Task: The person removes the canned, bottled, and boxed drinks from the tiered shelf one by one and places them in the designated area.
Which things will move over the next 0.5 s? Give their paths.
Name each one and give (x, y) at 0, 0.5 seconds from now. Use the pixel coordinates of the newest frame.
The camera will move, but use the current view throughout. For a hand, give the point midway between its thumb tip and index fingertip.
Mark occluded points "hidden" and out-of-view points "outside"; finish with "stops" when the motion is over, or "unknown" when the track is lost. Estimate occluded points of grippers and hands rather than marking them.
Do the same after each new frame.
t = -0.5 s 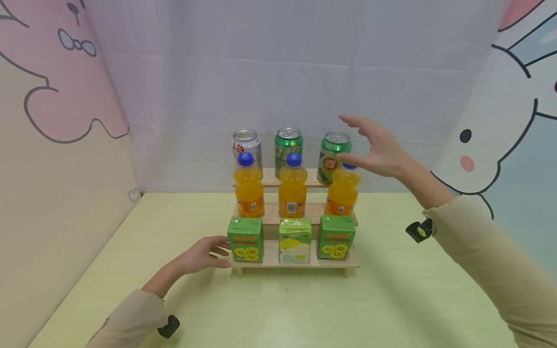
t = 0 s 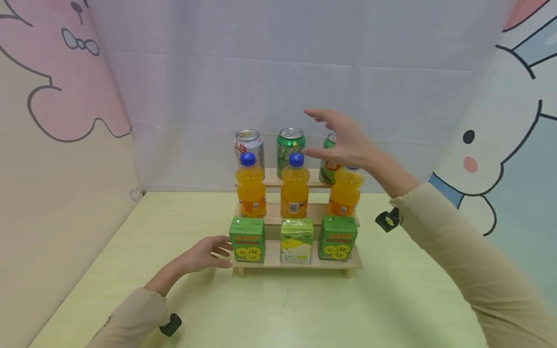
right hand: (302, 131) (268, 123)

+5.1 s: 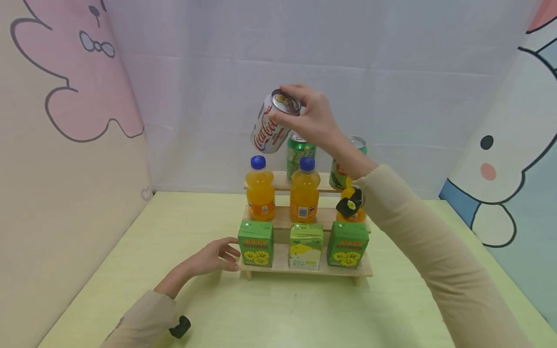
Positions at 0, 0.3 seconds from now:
silver Coca-Cola can: (275, 122) (286, 119)
right hand: (273, 101) (284, 99)

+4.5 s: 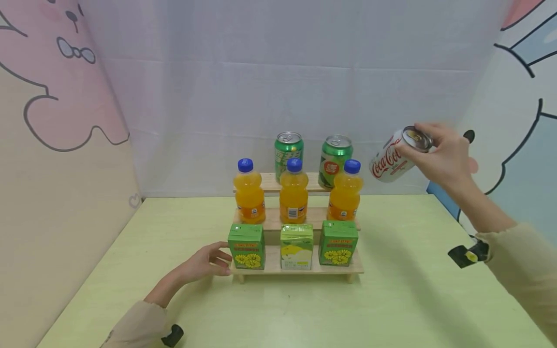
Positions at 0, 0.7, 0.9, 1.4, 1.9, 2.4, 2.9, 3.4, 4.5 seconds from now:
silver Coca-Cola can: (399, 155) (399, 181) (397, 188) (392, 203) (387, 212) (384, 215) stops
right hand: (405, 134) (401, 164) (400, 171) (394, 187) (388, 197) (384, 200) (383, 201) stops

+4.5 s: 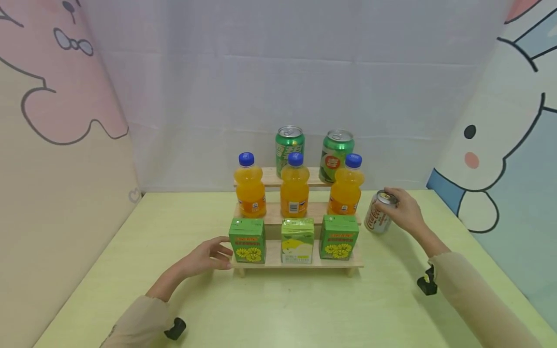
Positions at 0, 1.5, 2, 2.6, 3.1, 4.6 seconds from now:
right hand: (379, 196) (383, 156) (374, 136) (353, 126) (323, 125) (284, 131)

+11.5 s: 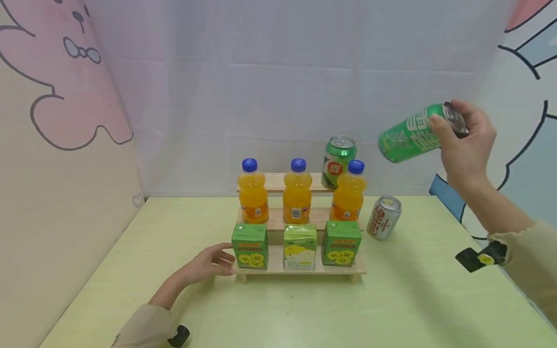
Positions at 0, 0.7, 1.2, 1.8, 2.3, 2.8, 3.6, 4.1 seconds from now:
green Sprite can: (421, 132) (423, 164) (434, 185) (429, 208) (427, 217) (421, 223) (418, 236) (416, 237)
right hand: (437, 109) (437, 144) (444, 167) (439, 190) (435, 199) (427, 205) (421, 217) (419, 218)

